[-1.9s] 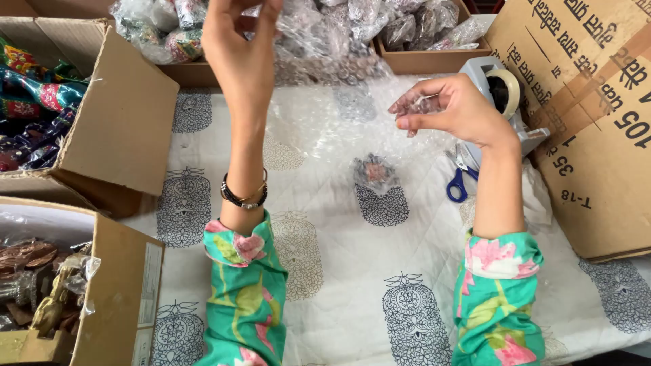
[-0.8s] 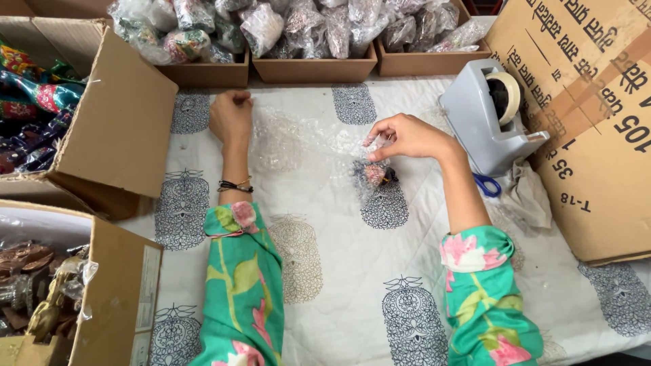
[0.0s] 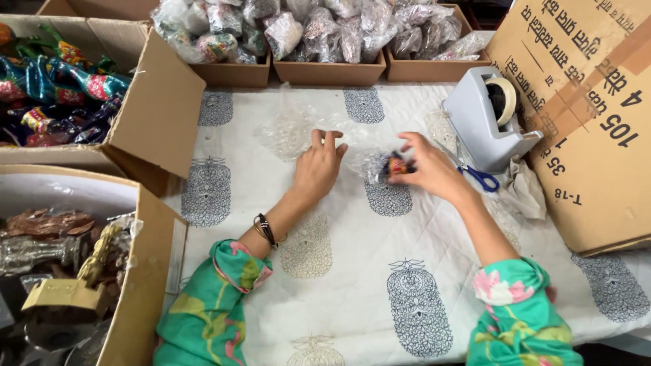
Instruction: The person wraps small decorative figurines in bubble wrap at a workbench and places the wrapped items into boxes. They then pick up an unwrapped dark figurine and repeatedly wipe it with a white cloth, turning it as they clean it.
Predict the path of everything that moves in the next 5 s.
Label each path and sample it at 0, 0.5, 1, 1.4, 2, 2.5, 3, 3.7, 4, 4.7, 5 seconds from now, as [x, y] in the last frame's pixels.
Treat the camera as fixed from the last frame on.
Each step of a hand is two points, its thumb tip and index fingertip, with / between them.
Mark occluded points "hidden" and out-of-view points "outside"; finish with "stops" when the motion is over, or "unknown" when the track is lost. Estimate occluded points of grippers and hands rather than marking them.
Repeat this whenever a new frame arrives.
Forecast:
clear bubble wrap sheet: [310, 132] [357, 149] [361, 157] [365, 154] [384, 155] [394, 157] [393, 162] [398, 167] [399, 165] [393, 163] [392, 162]
small dark blue painted figurine: [395, 167] [396, 149] [389, 183] [390, 181] [391, 181] [397, 181] [391, 179] [401, 187] [401, 188] [395, 181] [396, 181]
left hand: [346, 150]/[337, 138] [380, 205]/[379, 177] [365, 221]/[362, 159] [399, 225]/[385, 200] [385, 216]/[380, 212] [382, 202]/[380, 194] [390, 197]/[383, 181] [390, 204]/[397, 193] [387, 210]/[394, 196] [390, 199]/[387, 173] [386, 198]/[387, 172]
right hand: [389, 183]/[402, 134] [393, 172]/[398, 135] [393, 202]/[391, 171] [396, 202]/[386, 170] [399, 197]/[395, 169] [395, 212]/[395, 174] [403, 189]/[399, 183] [402, 187]/[400, 181] [404, 186]/[402, 180] [400, 201]/[403, 167] [401, 197]/[407, 171]

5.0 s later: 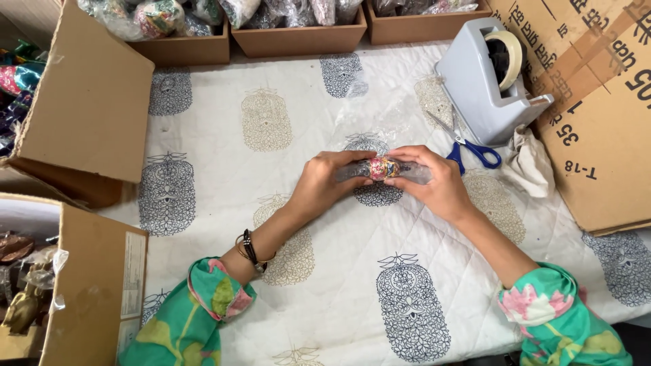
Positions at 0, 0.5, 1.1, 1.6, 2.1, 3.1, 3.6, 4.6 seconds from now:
clear bubble wrap sheet: [376, 142] [373, 143] [375, 148] [370, 149] [365, 154] [374, 161] [374, 167] [385, 175]
left hand: [371, 185]/[371, 154] [367, 178]/[369, 155] [349, 151]/[352, 156] [378, 201]/[381, 166] [371, 198]/[373, 157] [361, 166]/[353, 160] [357, 159]/[347, 159] [368, 204]/[375, 164]
right hand: [389, 182]/[394, 152] [394, 175]/[395, 160] [402, 167]/[398, 162] [397, 166]/[395, 158] [378, 209]/[382, 160] [397, 163]/[393, 147] [396, 163]/[394, 150] [395, 168]/[397, 156]

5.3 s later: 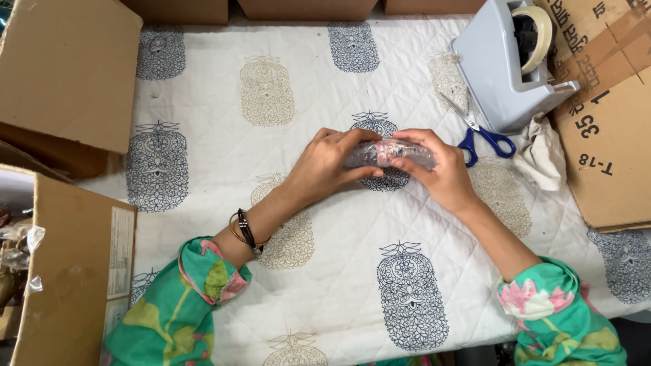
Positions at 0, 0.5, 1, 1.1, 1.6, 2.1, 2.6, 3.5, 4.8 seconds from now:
clear bubble wrap sheet: [389, 154] [394, 163] [388, 159] [388, 157] [390, 164] [388, 165] [374, 165] [404, 165] [391, 162]
small dark blue painted figurine: [388, 154] [392, 161] [388, 159] [388, 157] [388, 163] [387, 164] [375, 166] [398, 162] hidden
left hand: [379, 172]/[374, 141] [382, 188]/[388, 143] [377, 171]/[377, 141] [379, 170]/[377, 142] [374, 160]/[378, 150] [378, 159]/[372, 152] [368, 141]/[369, 139] [386, 180]/[383, 168] [382, 169]/[383, 160]
right hand: [393, 164]/[398, 135] [404, 149]/[402, 143] [381, 178]/[391, 140] [386, 174]/[397, 140] [390, 173]/[409, 141] [391, 175]/[419, 136] [387, 177]/[384, 160] [391, 175]/[409, 142] [390, 173]/[391, 160]

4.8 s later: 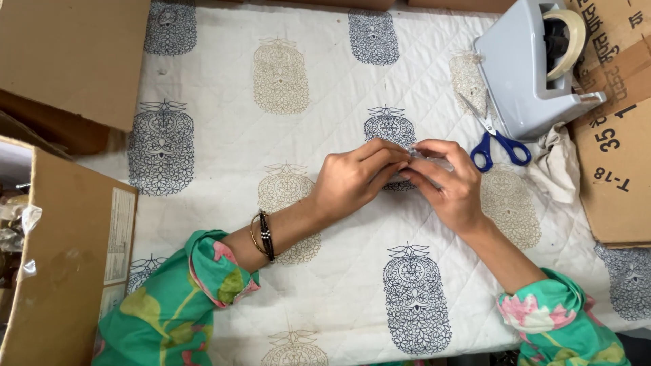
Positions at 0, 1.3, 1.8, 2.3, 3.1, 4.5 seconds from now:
clear bubble wrap sheet: [409, 161] [398, 155] [394, 152] [408, 152] [399, 156] [419, 167]
left hand: [400, 167]/[402, 158] [387, 149]/[388, 125] [390, 142]/[376, 101] [397, 169]/[396, 157] [405, 170]/[399, 144] [400, 172]/[407, 158]
right hand: [406, 172]/[408, 159] [416, 156]/[419, 145] [414, 158]/[422, 147] [414, 164]/[416, 158] [418, 164]/[424, 161] [402, 172]/[431, 143]

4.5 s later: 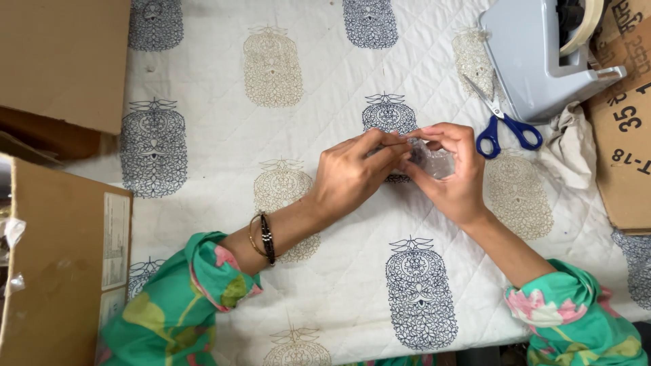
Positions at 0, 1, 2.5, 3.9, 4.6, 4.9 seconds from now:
clear bubble wrap sheet: [419, 157] [418, 146] [400, 142] [396, 135] stops
left hand: [399, 162]/[406, 148] [394, 146]/[401, 132] [391, 163]/[401, 159] [396, 147]/[391, 122] stops
right hand: [401, 162]/[431, 130] [398, 164]/[399, 150] [407, 156]/[406, 143] [570, 81]/[577, 78] [602, 67]/[603, 48] [647, 62]/[612, 53]

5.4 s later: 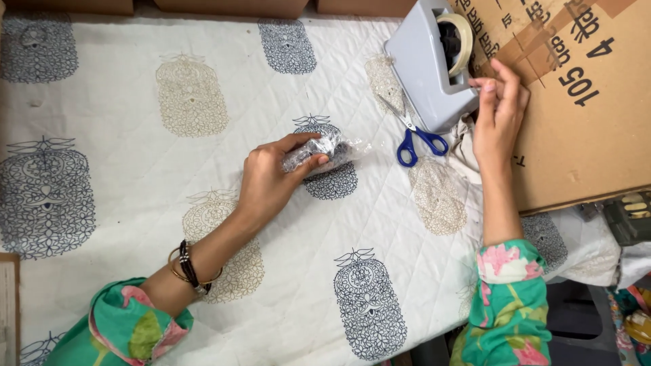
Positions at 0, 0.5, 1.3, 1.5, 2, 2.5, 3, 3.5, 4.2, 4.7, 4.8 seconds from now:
strip of clear tape: hidden hidden [483, 74] [480, 83] [494, 100] [497, 102] [489, 100] [359, 149] [339, 146] stops
right hand: [490, 81]/[491, 63] [482, 83]/[503, 66] [491, 88]/[523, 76] [487, 97]/[530, 70] [483, 110]/[518, 99] [487, 108]/[518, 99] [490, 117]/[504, 103] [354, 157]/[371, 142] [335, 153]/[350, 137] [333, 152]/[356, 126] [332, 150]/[355, 124]

